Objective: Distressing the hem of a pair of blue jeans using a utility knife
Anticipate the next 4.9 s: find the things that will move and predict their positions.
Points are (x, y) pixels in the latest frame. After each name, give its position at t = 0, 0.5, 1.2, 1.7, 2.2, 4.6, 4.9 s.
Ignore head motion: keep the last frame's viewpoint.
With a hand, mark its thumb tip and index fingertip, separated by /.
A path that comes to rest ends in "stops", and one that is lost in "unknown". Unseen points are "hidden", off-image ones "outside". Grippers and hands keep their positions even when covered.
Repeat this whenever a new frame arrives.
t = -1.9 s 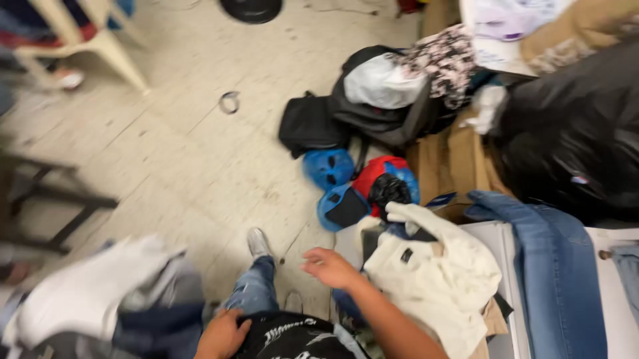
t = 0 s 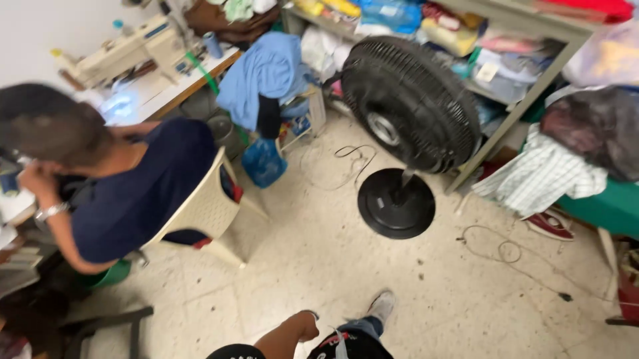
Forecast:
left hand: (317, 331)/(309, 327) (429, 233)/(427, 234) (534, 269)/(527, 266) outside/(635, 348) (596, 317)/(589, 317) outside unknown

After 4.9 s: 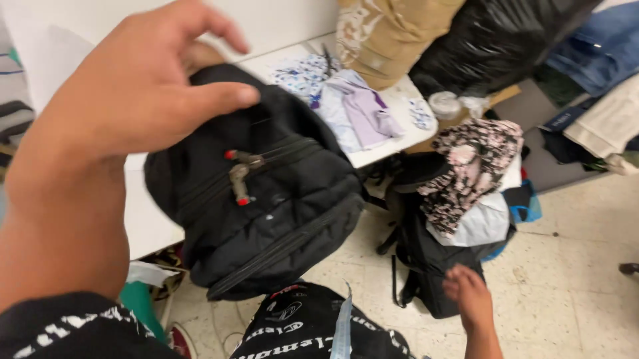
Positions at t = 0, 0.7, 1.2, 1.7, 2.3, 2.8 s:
black backpack: (255, 184) (221, 103) (243, 111) (229, 89) (232, 103) (234, 118)
left hand: (252, 98)/(243, 60) (206, 68)/(206, 67) (239, 119)/(239, 113) (193, 87)/(188, 103) (265, 142)/(265, 121) (207, 186)/(218, 184)
right hand: (455, 273)/(452, 267) (245, 126)/(259, 104) (260, 114)/(267, 119) (258, 97)/(272, 104) (303, 120)/(306, 134) (297, 155)/(308, 163)

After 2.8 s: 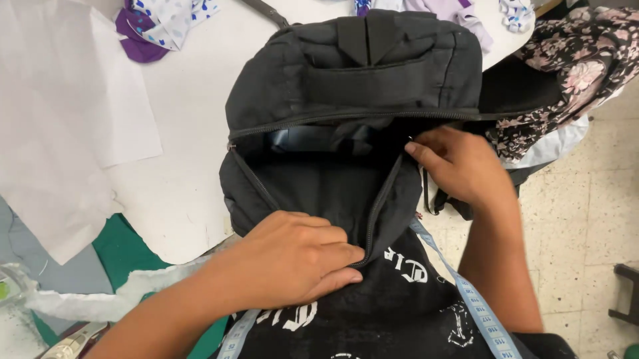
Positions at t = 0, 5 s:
right hand: (409, 147)/(414, 148) outside

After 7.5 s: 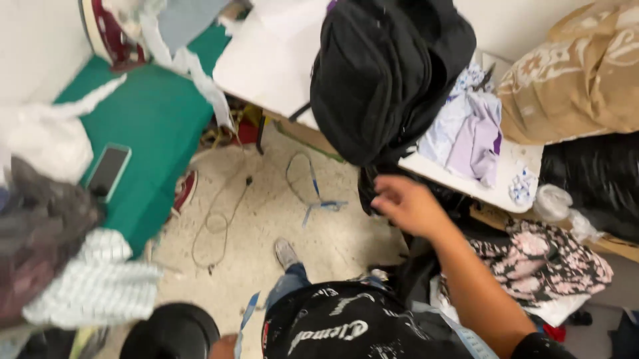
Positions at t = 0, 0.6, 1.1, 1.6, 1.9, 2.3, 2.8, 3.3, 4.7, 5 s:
black backpack: (384, 75) (377, 93) (367, 106) (355, 122) (365, 99) (356, 115) (362, 111) (359, 132) (343, 150) (337, 181)
left hand: (237, 325)/(238, 320) (332, 117)/(354, 98) (340, 148)/(341, 131) (344, 130)/(344, 120) (357, 126)/(358, 116) (367, 143)/(358, 124) (383, 155)/(385, 139) (295, 97)/(276, 85) (302, 106)/(303, 113) (293, 149)/(294, 144)
right hand: (379, 201)/(380, 182) (383, 125)/(364, 103) (361, 116)/(365, 113) (369, 154)/(362, 145) (390, 68)/(381, 52) (392, 113)/(377, 124) (358, 125)/(358, 127) (377, 126)/(377, 135) (366, 143)/(371, 147) (364, 177)/(369, 181)

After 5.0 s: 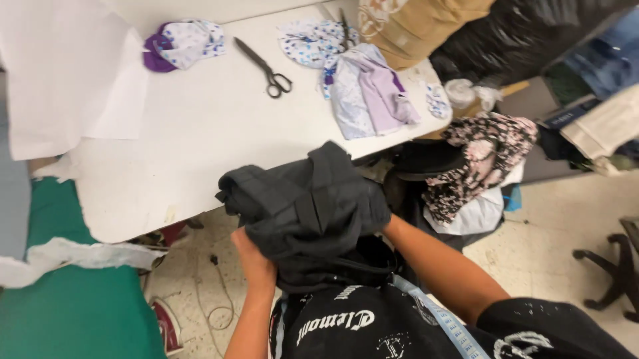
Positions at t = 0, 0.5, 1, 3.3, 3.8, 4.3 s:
black backpack: (308, 214) (353, 280) (415, 306) hidden hidden hidden
left hand: (264, 245)/(259, 239) (297, 300)/(291, 309) (384, 327)/(370, 337) unknown
right hand: (337, 207)/(342, 205) (405, 311)/(404, 306) outside/(436, 354) outside outside outside

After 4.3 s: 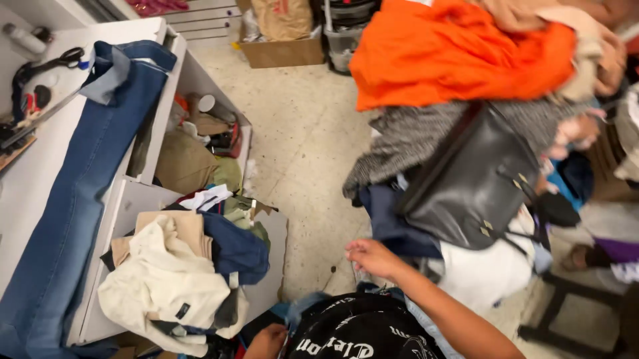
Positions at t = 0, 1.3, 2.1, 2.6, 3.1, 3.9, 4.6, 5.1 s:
blue utility knife: (80, 65) (80, 65) (101, 60) (82, 16) (95, 56) (63, 22) (74, 11) (71, 14)
cut-off denim hem piece: (106, 73) (106, 73) (117, 74) (111, 78) (111, 83) (111, 60) (95, 56) (98, 47)
left hand: (285, 330)/(287, 331) (153, 18)/(158, 21) (115, 32)/(116, 57) (88, 68)/(79, 68) (90, 44)/(81, 44) (92, 42)/(91, 43) (62, 39)/(60, 45) (89, 33)/(83, 32)
right hand: (348, 253)/(346, 249) (229, 19)/(232, 26) (107, 57)/(105, 56) (77, 26)/(83, 37) (99, 66)/(87, 62) (58, 37)/(42, 30) (64, 38)/(58, 28) (58, 34)/(53, 23)

